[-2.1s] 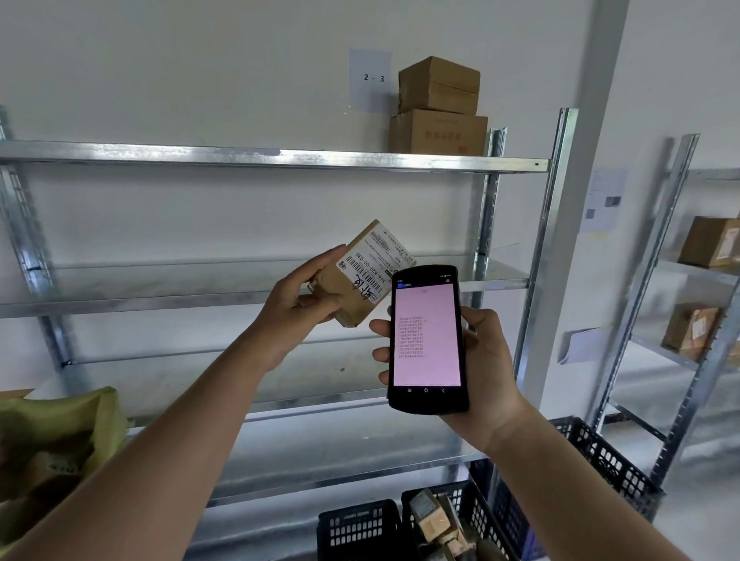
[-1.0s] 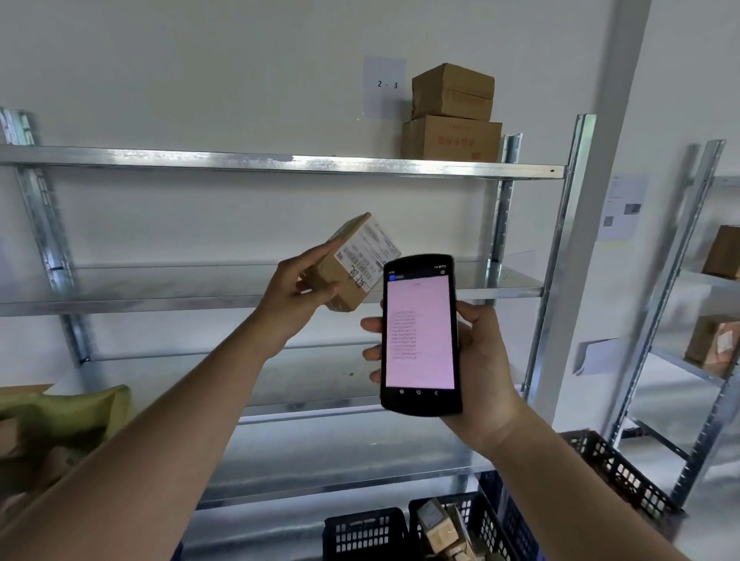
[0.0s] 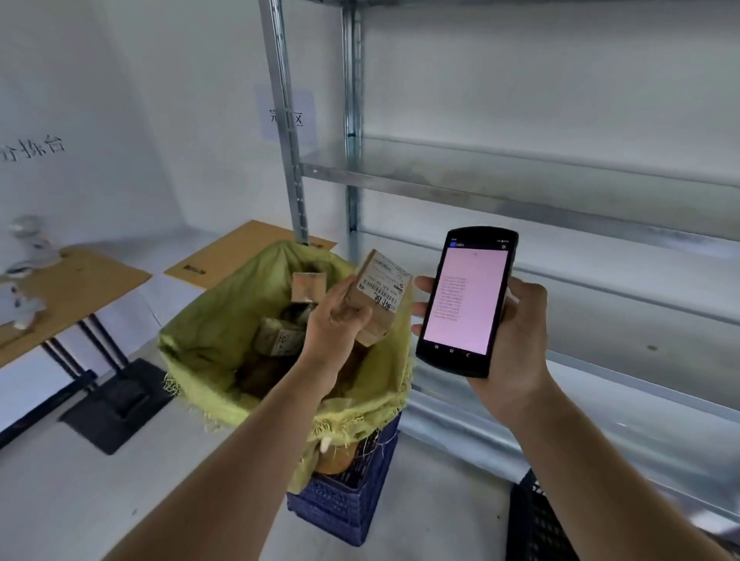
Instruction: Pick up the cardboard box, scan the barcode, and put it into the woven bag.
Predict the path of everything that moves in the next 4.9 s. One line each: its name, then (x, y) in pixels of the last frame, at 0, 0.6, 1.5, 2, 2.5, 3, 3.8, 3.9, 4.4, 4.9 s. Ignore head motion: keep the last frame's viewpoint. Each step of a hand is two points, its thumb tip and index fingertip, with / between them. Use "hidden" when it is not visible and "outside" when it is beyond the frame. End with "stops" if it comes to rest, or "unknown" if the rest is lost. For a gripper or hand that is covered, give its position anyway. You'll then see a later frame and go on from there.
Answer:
black handheld barcode scanner: (466, 301) (404, 251) (374, 244) (474, 299) outside outside outside outside outside outside
small cardboard box with white label: (375, 296) (347, 270) (329, 292) (329, 292) hidden hidden hidden hidden hidden hidden
left hand: (370, 314)/(361, 280) (347, 276)/(335, 262) (333, 230)/(339, 229) (449, 252)/(459, 254) outside outside outside outside outside (694, 560)/outside
right hand: (497, 279)/(440, 270) (418, 237)/(393, 239) (394, 235)/(369, 230) (510, 296)/(481, 269) outside outside outside outside outside outside

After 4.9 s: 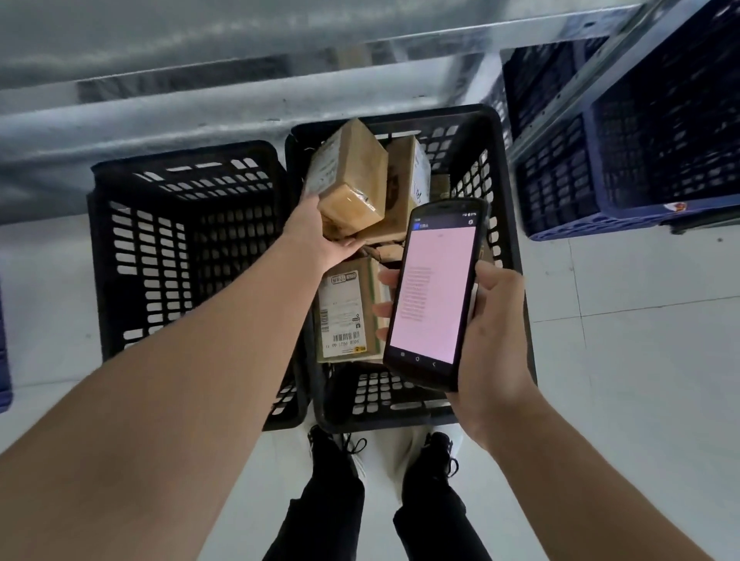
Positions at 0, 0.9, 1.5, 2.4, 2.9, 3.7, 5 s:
black handheld barcode scanner: (435, 294) (433, 422) hidden hidden hidden hidden hidden
cardboard box marked 4-1-5748: (346, 179) (333, 206) hidden hidden hidden hidden hidden
left hand: (330, 194)/(330, 209) (294, 204)/(271, 161) unknown
right hand: (473, 269)/(399, 273) (514, 380)/(370, 368) unknown

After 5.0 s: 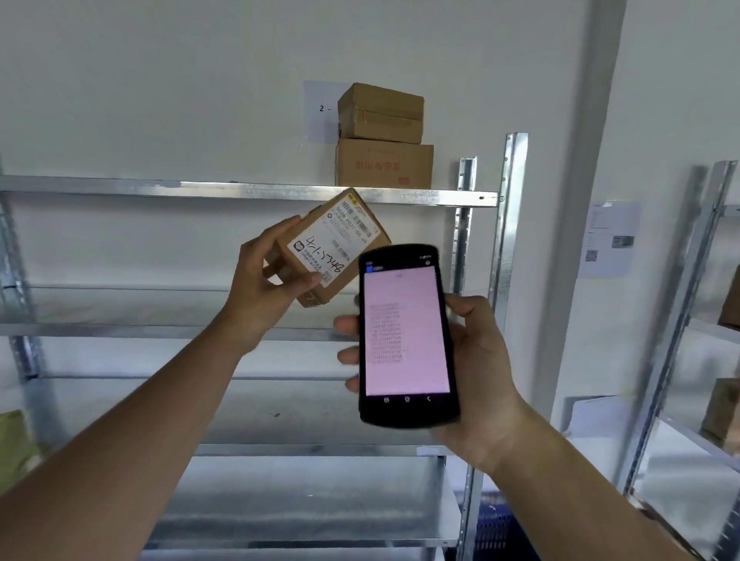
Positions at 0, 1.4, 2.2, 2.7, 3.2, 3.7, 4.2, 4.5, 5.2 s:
black handheld barcode scanner: (406, 335) outside outside outside outside outside outside outside outside
cardboard box marked 4-1-5748: (334, 245) outside outside outside hidden hidden hidden hidden hidden
left hand: (320, 281)/(300, 223) outside outside outside (102, 513)/(120, 521) (317, 526)/(322, 539) (397, 528)/(401, 534) (413, 548)/(420, 551) outside
right hand: (432, 294)/(359, 293) outside outside outside outside outside (440, 557)/(412, 558) outside outside

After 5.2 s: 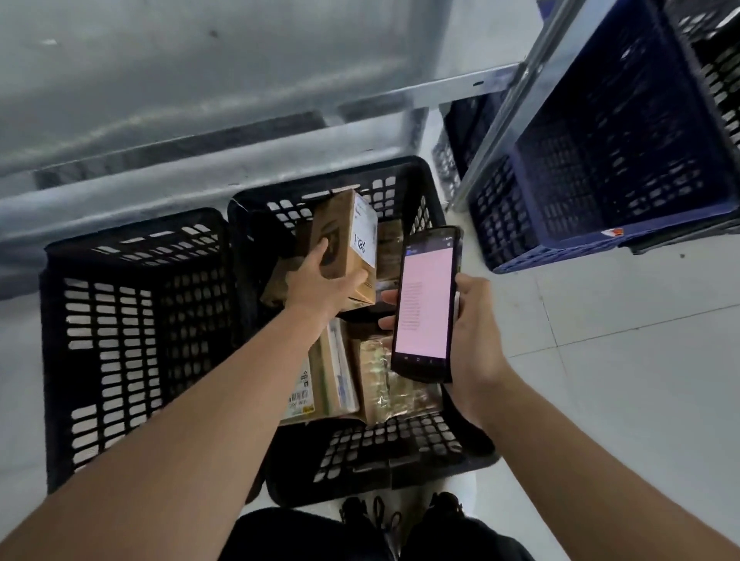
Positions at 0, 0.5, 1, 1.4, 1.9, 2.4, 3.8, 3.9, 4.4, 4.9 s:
black handheld barcode scanner: (427, 304) (437, 336) hidden hidden hidden hidden hidden hidden hidden hidden
long cardboard box marked 7786: (346, 248) (346, 244) (214, 132) hidden hidden hidden hidden hidden hidden hidden
left hand: (367, 272)/(324, 238) (357, 269)/(318, 220) unknown
right hand: (459, 276)/(401, 293) (473, 305)/(406, 312) unknown

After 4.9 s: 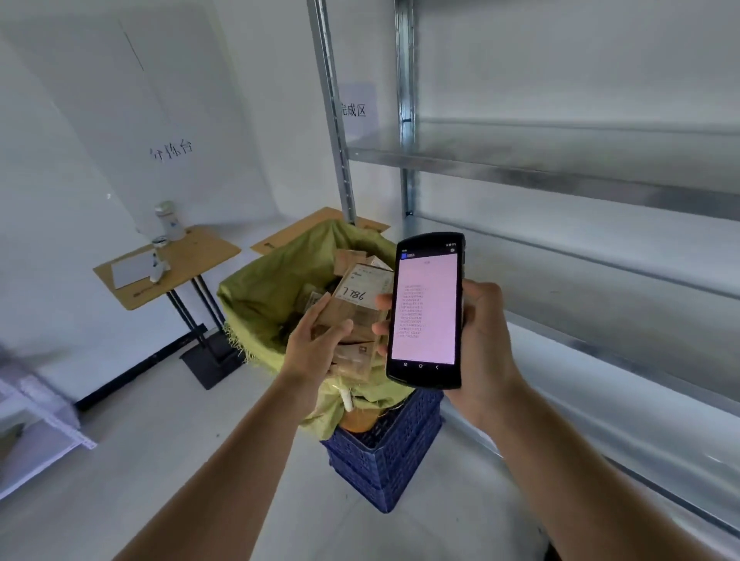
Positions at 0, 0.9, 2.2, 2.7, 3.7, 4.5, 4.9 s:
black handheld barcode scanner: (425, 310) (394, 252) outside outside outside outside outside
long cardboard box marked 7786: (355, 317) (382, 330) stops
left hand: (351, 322)/(332, 293) (366, 254)/(373, 255) outside outside outside outside outside
right hand: (456, 285)/(405, 280) (409, 239)/(387, 239) outside outside outside outside outside

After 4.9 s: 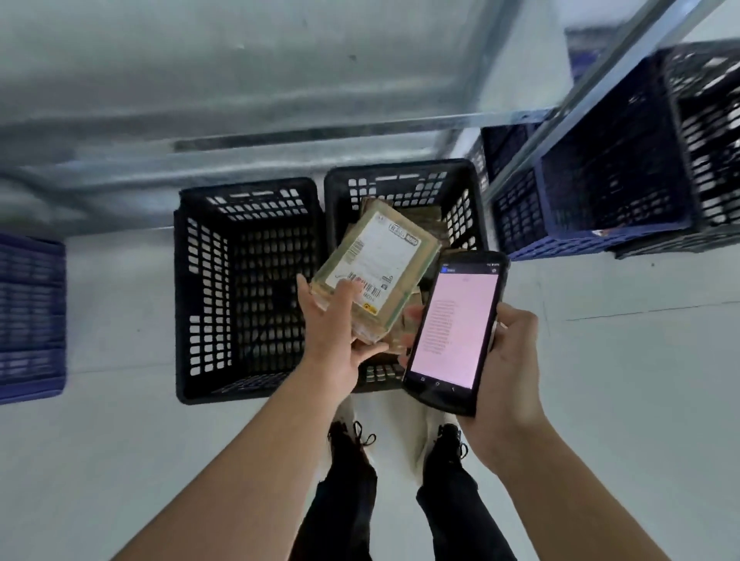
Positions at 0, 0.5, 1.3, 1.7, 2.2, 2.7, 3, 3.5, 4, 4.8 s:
cardboard box with green tape: (376, 270) (233, 8) hidden hidden hidden hidden hidden hidden hidden hidden
left hand: (363, 290)/(323, 271) (4, 33)/(159, 157) unknown

